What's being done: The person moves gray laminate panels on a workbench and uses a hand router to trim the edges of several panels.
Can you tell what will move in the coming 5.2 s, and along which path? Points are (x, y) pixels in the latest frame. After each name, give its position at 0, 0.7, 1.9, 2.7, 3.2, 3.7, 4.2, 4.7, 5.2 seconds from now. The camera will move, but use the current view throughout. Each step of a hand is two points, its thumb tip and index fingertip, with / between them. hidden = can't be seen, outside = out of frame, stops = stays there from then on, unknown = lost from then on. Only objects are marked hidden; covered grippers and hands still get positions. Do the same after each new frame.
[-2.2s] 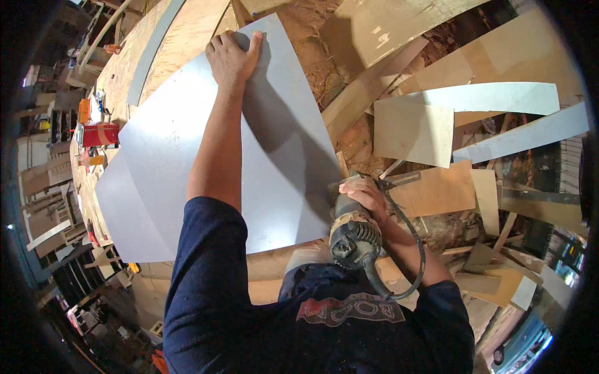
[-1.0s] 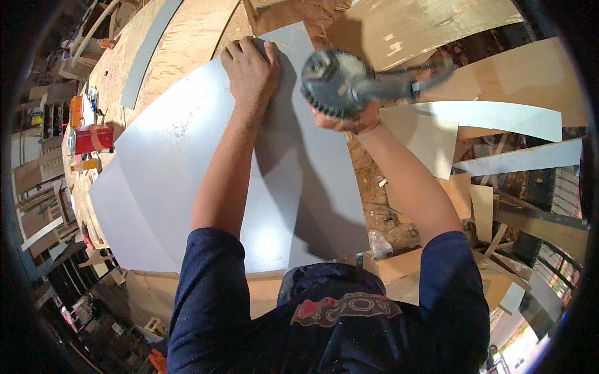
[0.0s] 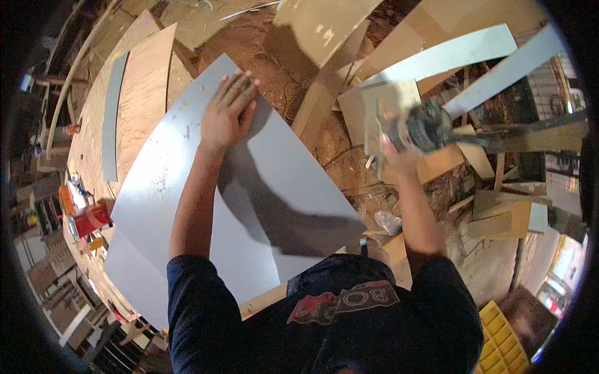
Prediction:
gray corded hand router: (416, 131) (417, 281) (288, 343) (214, 327) (212, 320) (245, 297) (246, 300) (273, 267) (336, 254)
left hand: (254, 102)/(257, 80) (359, 223)/(364, 215) (219, 303)/(228, 302) (222, 289)/(225, 279) (233, 283)/(237, 269) (235, 284)/(240, 275) (235, 281)/(240, 270) (237, 300)/(238, 274) (230, 294)/(233, 267)
right hand: (381, 134)/(389, 117) (398, 274)/(409, 267) (275, 334)/(287, 333) (208, 324)/(219, 317) (205, 310)/(222, 312) (239, 297)/(247, 283) (229, 293)/(250, 291) (279, 265)/(278, 249) (311, 248)/(342, 249)

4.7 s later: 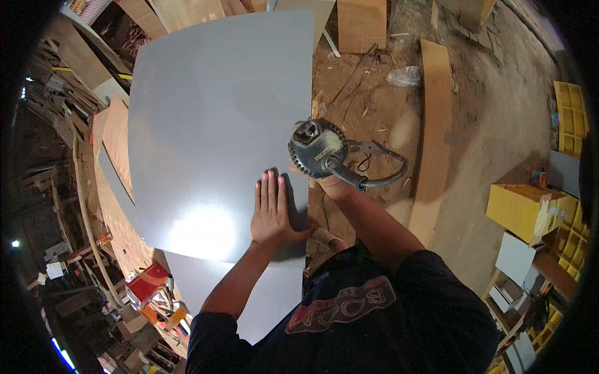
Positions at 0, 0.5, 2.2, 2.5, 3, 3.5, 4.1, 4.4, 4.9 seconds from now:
gray corded hand router: (317, 150) (325, 22) (469, 127) (480, 125) (468, 127) (409, 216) (313, 343) (264, 336) (236, 300)
left hand: (314, 223)/(279, 175) (309, 230)/(282, 189) (310, 19)/(306, 17) (315, 14)/(307, 15) (411, 73)/(406, 62) (377, 198)/(379, 182) (324, 343)/(318, 334) (356, 343)/(360, 339) (381, 330)/(381, 325)
right hand: (316, 137)/(304, 129) (297, 62)/(319, 36) (435, 144)/(439, 138) (440, 147)/(444, 137) (424, 150)/(427, 131) (389, 203)/(382, 170) (313, 308)/(301, 297) (242, 322)/(244, 312) (214, 291)/(217, 284)

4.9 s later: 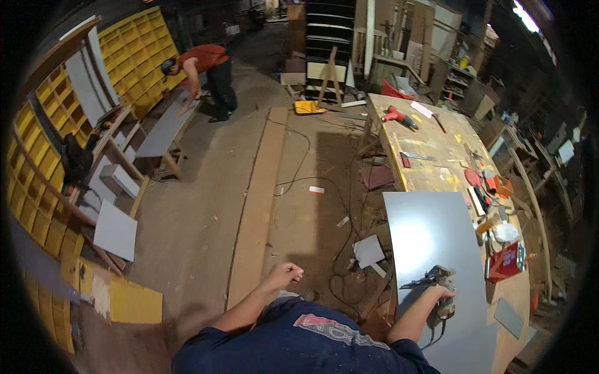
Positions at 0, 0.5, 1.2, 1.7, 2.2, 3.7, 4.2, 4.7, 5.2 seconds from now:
left hand: (301, 270)/(300, 273) (320, 275)/(319, 277) (273, 334)/(273, 324) (275, 334)/(273, 323) (280, 327)/(279, 315) (280, 312)/(285, 299) (276, 300)/(285, 285) (334, 241)/(341, 231) (356, 317)/(356, 308)
right hand: (457, 289)/(452, 285) (462, 282)/(455, 270) (412, 277)/(400, 283) (386, 259)/(380, 266) (381, 254)/(376, 262) (378, 265)/(375, 273) (373, 275)/(375, 282) (363, 326)/(360, 332) (343, 359)/(341, 361)

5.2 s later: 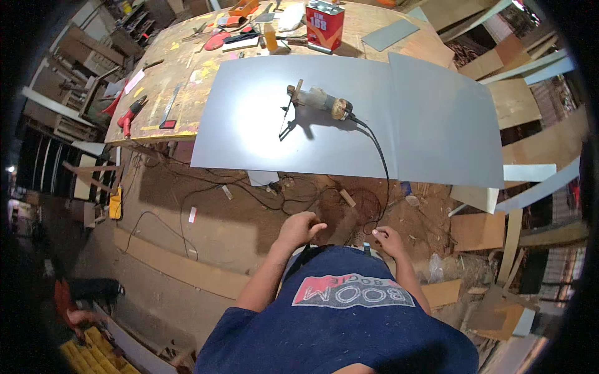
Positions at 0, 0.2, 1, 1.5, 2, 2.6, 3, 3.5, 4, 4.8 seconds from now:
gray corded hand router: (320, 102) (320, 102) (322, 100) (328, 101) (321, 109) (194, 137) (159, 110) (173, 97) (152, 93) (153, 99)
left hand: (324, 227)/(314, 223) (331, 237)/(322, 232) (283, 247)/(274, 244) (247, 262)/(242, 263) (258, 277)/(261, 283) (188, 261)/(190, 265) (177, 269)/(180, 273) (158, 244)/(162, 250) (138, 181)/(140, 183) (197, 228)/(207, 224)
right hand: (374, 232)/(377, 231) (377, 223)/(378, 221) (325, 106)/(334, 88) (329, 112)/(331, 98) (314, 117)/(316, 106) (184, 143)/(192, 138) (147, 105)/(154, 107) (163, 95)/(178, 97) (139, 111)/(151, 98) (177, 220)/(196, 223)

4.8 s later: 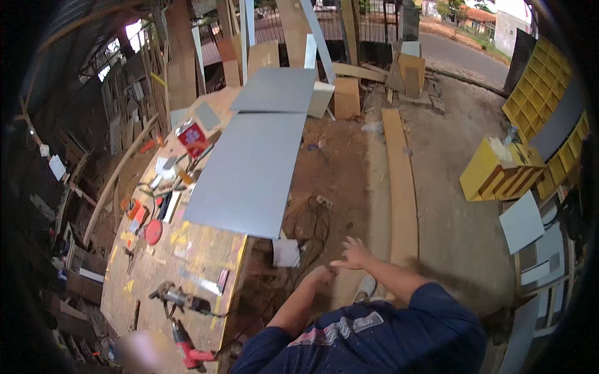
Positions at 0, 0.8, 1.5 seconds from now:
left hand: (337, 272)/(332, 271) (339, 208)/(338, 213) (302, 120)/(296, 124)
right hand: (328, 269)/(330, 252) (422, 222)/(424, 224) (404, 164)/(407, 166)

